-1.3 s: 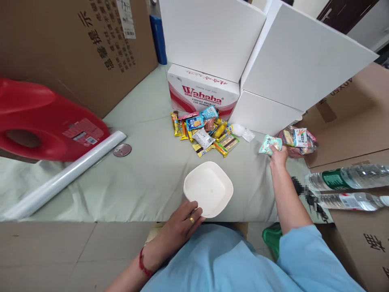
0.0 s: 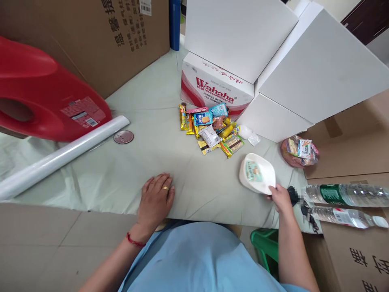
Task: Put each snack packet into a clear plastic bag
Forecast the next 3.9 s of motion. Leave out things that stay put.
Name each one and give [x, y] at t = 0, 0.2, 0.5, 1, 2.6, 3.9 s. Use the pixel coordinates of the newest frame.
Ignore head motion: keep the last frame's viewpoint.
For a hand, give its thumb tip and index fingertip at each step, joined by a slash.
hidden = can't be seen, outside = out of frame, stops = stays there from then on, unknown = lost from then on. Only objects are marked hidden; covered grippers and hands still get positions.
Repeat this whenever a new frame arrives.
white plastic bowl: [257, 174] [271, 163] [273, 151] hidden [266, 154] [259, 154]
pale green snack packet: [253, 171] [271, 161] [272, 148] hidden [267, 149] [257, 152]
clear plastic bag: [253, 138] [253, 138] [253, 138] [253, 138] [191, 196] [203, 188]
left hand: [173, 188]/[175, 179] [173, 187]/[174, 179] [172, 187]/[174, 179] [171, 187]/[172, 179] [190, 196]/[192, 186] [193, 203]/[193, 201]
right hand: [267, 185]/[267, 187] [277, 173]/[278, 175] [279, 160]/[280, 158] unknown

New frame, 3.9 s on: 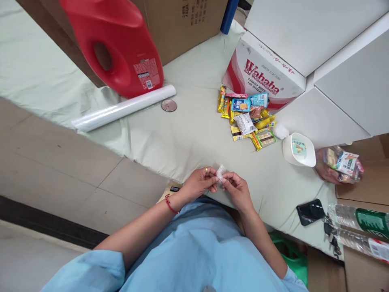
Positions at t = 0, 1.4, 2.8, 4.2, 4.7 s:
clear plastic bag: [221, 175] [225, 178] [233, 181] [256, 162] [239, 169]
left hand: [223, 179]/[219, 179] [217, 169]/[212, 172] [214, 168]/[203, 173] [236, 175]/[236, 175] [235, 163]/[233, 167]
right hand: [221, 178]/[221, 180] [244, 175]/[244, 180] [266, 168]/[264, 172] [255, 172]/[258, 173] [233, 181]/[234, 183]

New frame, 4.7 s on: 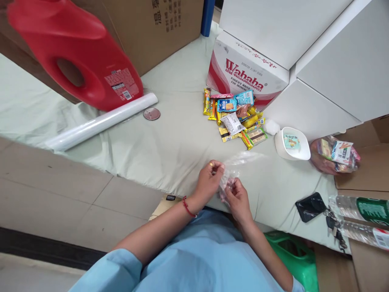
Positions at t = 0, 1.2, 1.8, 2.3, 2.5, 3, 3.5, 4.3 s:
clear plastic bag: [234, 170] [222, 168] [224, 166] [228, 173] [227, 173] [222, 171] [217, 173] [216, 179]
left hand: [224, 166]/[223, 170] [212, 166]/[212, 175] [227, 181]/[227, 177] [227, 177]/[229, 180] [226, 176]/[230, 180] [226, 179]/[229, 184] [227, 179]/[224, 183] [189, 153]/[187, 152]
right hand: [224, 185]/[227, 187] [226, 176]/[226, 177] [229, 183]/[227, 186] [234, 183]/[230, 184] [237, 182]/[235, 184] [232, 180]/[230, 180] [227, 184]/[228, 179] [249, 172]/[253, 176]

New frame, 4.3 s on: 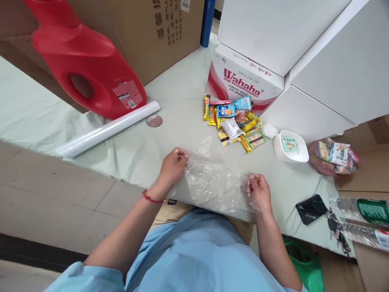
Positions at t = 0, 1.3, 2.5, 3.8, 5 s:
white snack packet: [231, 128] [231, 128] [220, 172] stops
clear plastic bag: [216, 182] [222, 179] [222, 179] [218, 164] [224, 166]
left hand: [189, 157]/[188, 156] [194, 194]/[202, 164] [172, 202]/[192, 191] [214, 178]/[223, 170] [214, 178]/[221, 172]
right hand: [249, 175]/[252, 179] [237, 139]/[241, 133] [236, 217]/[234, 199] [224, 151]/[226, 141] [220, 149]/[223, 150]

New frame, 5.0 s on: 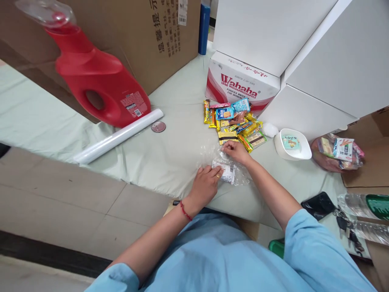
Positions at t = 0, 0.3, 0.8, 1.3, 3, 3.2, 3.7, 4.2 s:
white snack packet: [224, 171] [224, 172] [222, 174] [221, 173] [200, 170] [202, 168] [207, 171] [205, 170]
clear plastic bag: [225, 165] [229, 166] [227, 174] [223, 180] [278, 258] [279, 244] hidden hidden
wad of plastic bags: [269, 130] [269, 130] [269, 130] [269, 130] [269, 130] [269, 130] [268, 128] [263, 144]
left hand: [216, 178]/[222, 172] [222, 173]/[221, 162] [212, 183]/[210, 181] [206, 180]/[203, 172] [195, 166]/[195, 165] [198, 164]/[197, 164] [206, 171]/[199, 161] [192, 173]/[184, 164]
right hand: [220, 149]/[223, 151] [227, 152]/[230, 154] [234, 153]/[234, 155] [223, 179]/[223, 168] [293, 278]/[294, 276] [276, 211]/[283, 219] [274, 131]/[271, 132] [283, 140]/[287, 143]

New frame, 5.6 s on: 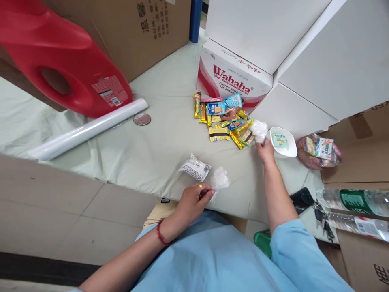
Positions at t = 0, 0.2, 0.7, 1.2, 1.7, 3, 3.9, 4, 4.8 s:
clear plastic bag: [219, 178] [216, 175] [223, 182] [229, 187] [220, 190] [213, 177] [227, 190] [224, 189] [231, 180]
left hand: [214, 191]/[212, 197] [211, 189]/[209, 195] [222, 186]/[217, 187] [217, 179]/[215, 180] [210, 173]/[209, 181] [181, 160]/[187, 163] [182, 160]/[174, 145] [182, 170]/[176, 158] [213, 199]/[218, 199]
right hand: [256, 143]/[260, 140] [252, 156]/[249, 155] [228, 183]/[225, 187] [242, 179]/[241, 188] [238, 177]/[238, 183] [240, 180]/[239, 174] [259, 180]/[258, 181] [255, 179]/[255, 179] [257, 181]/[259, 175]

